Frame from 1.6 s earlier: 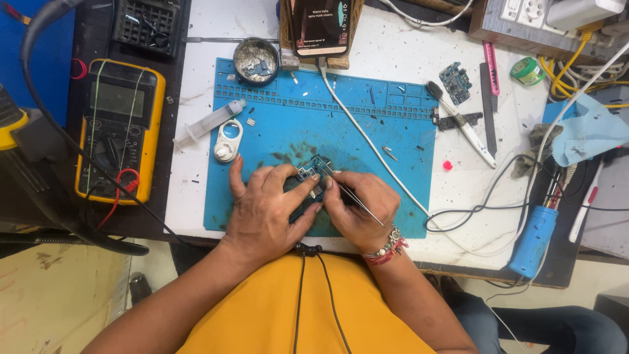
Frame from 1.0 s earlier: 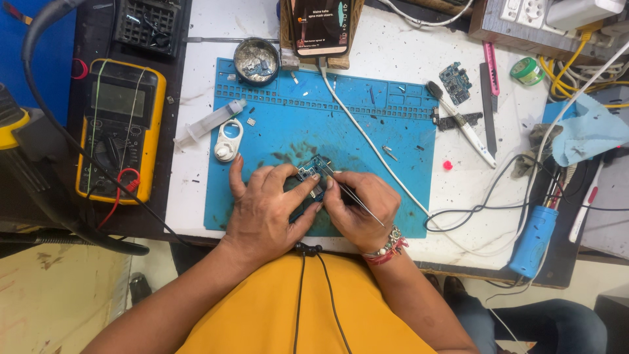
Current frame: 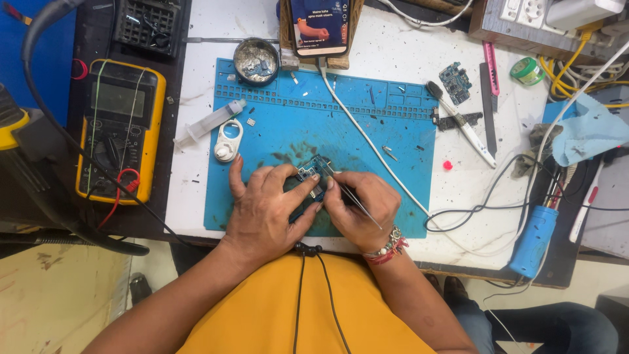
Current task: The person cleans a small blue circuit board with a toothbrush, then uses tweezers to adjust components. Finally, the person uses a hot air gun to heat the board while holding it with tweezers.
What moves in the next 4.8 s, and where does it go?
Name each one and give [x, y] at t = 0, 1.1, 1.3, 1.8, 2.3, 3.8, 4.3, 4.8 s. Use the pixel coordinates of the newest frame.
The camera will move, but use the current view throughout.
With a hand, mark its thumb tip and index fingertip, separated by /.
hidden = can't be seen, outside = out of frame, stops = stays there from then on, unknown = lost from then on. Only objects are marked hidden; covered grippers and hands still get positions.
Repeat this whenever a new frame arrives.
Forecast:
metal tweezers: [353, 199] [364, 197] [354, 201] [362, 199] [372, 194] [355, 188] [358, 186] [366, 185]
black and yellow hot air gun: [12, 143] [12, 143] [12, 143] [12, 143] [12, 143] outside outside [77, 195]
left hand: [317, 209]/[314, 180] [311, 203]/[313, 177] [312, 203]/[305, 186] [307, 202]/[302, 196] [308, 213]/[294, 217] outside/[38, 194] outside outside
right hand: [332, 180]/[338, 177] [339, 176]/[346, 175] [334, 190]/[341, 188] [340, 192]/[343, 188] [355, 178]/[352, 172] [337, 175]/[337, 164] [342, 173]/[340, 162] [355, 171]/[345, 155]

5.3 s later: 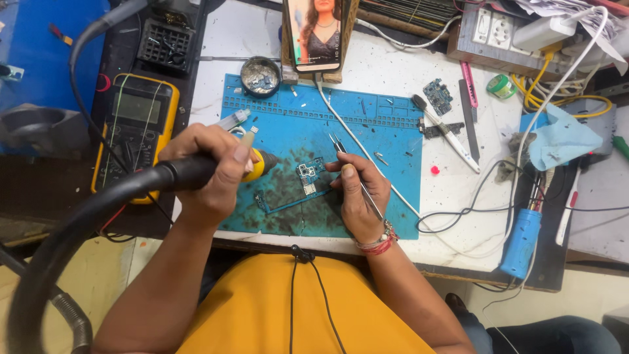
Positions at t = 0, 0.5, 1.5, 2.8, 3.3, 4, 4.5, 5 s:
black and yellow hot air gun: [234, 167] [239, 195] [231, 195] [276, 115] [279, 114] stops
left hand: [243, 144]/[230, 162] [198, 183]/[199, 202] [172, 178]/[180, 200] [270, 75]/[265, 92] stops
right hand: [346, 166]/[340, 153] [354, 182]/[342, 151] [360, 181]/[339, 161] [350, 175]/[356, 163] [348, 175]/[354, 165] [347, 177]/[353, 167] stops

